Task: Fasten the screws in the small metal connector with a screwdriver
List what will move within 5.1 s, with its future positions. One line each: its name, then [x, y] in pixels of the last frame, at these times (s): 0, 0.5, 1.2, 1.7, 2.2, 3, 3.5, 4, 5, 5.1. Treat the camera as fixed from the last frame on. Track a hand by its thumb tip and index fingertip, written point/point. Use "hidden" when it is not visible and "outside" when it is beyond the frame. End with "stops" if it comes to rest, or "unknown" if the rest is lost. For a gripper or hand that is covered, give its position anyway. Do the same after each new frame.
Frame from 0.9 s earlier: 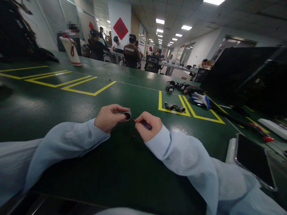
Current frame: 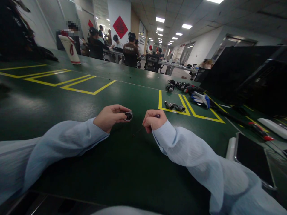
small metal connector: [128, 116] [130, 115] [129, 115] [127, 115] [127, 112] [130, 95] [131, 99] [131, 101] [130, 99] [130, 99]
small purple-handled screwdriver: [148, 122] [146, 125] [146, 120] [142, 128] [144, 123] [147, 100] [145, 102] [145, 106] [142, 104] [142, 104]
left hand: [132, 116]/[130, 111] [132, 116]/[132, 110] [133, 115]/[131, 110] [130, 114]/[130, 111] [128, 111]/[128, 108] [133, 101]/[133, 93] [137, 105]/[135, 100] [137, 105]/[134, 103] stops
right hand: [145, 124]/[145, 126] [147, 120]/[146, 122] [141, 120]/[140, 123] [138, 127]/[136, 131] [141, 123]/[138, 126] [148, 101]/[148, 100] [143, 102]/[143, 102] [139, 104]/[137, 106] [141, 103]/[140, 104] [141, 103]/[140, 103]

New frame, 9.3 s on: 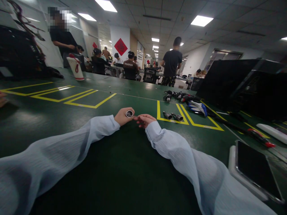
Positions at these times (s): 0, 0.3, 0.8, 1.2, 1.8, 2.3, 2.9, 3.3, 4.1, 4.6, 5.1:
small metal connector: [129, 113] [129, 113] [129, 114] [130, 114] [131, 118] [131, 122] hidden hidden [129, 115] [130, 117] [131, 118]
small purple-handled screwdriver: [140, 118] [140, 118] [140, 117] [141, 117] [147, 118] [150, 116] [145, 118] [146, 118] [150, 121] stops
left hand: [136, 118]/[133, 116] [136, 117]/[133, 116] [136, 117]/[133, 115] [137, 117]/[134, 116] [136, 121]/[135, 120] [137, 128]/[133, 124] [138, 131]/[134, 125] [139, 134]/[135, 126] [135, 119]/[131, 116] [135, 120]/[134, 115] [136, 121]/[134, 117]
right hand: [139, 118]/[139, 117] [140, 117]/[140, 117] [140, 115]/[140, 116] [143, 114]/[142, 116] [149, 112]/[149, 117] [146, 112]/[146, 113] [139, 117]/[140, 118] [139, 117]/[139, 118] [149, 111]/[150, 120] [148, 111]/[148, 121] [147, 112]/[148, 122]

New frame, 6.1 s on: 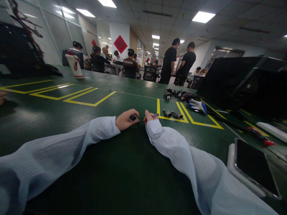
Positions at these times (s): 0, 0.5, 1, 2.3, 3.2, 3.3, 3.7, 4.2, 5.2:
small metal connector: [133, 118] [133, 118] [132, 115] [134, 112] [132, 112] [133, 112] [133, 114] stops
left hand: [139, 121]/[137, 119] [139, 121]/[137, 119] [137, 118]/[136, 116] [137, 116]/[137, 108] [136, 116]/[135, 108] [135, 116]/[136, 108] [136, 117]/[137, 109] [135, 117]/[136, 111] [132, 116]/[136, 111]
right hand: [145, 108]/[145, 120] [146, 108]/[145, 119] [144, 109]/[143, 120] [142, 111]/[141, 119] [145, 108]/[143, 118] [143, 109]/[142, 118] [140, 112]/[140, 118] [138, 113]/[138, 120] [138, 113]/[138, 121]

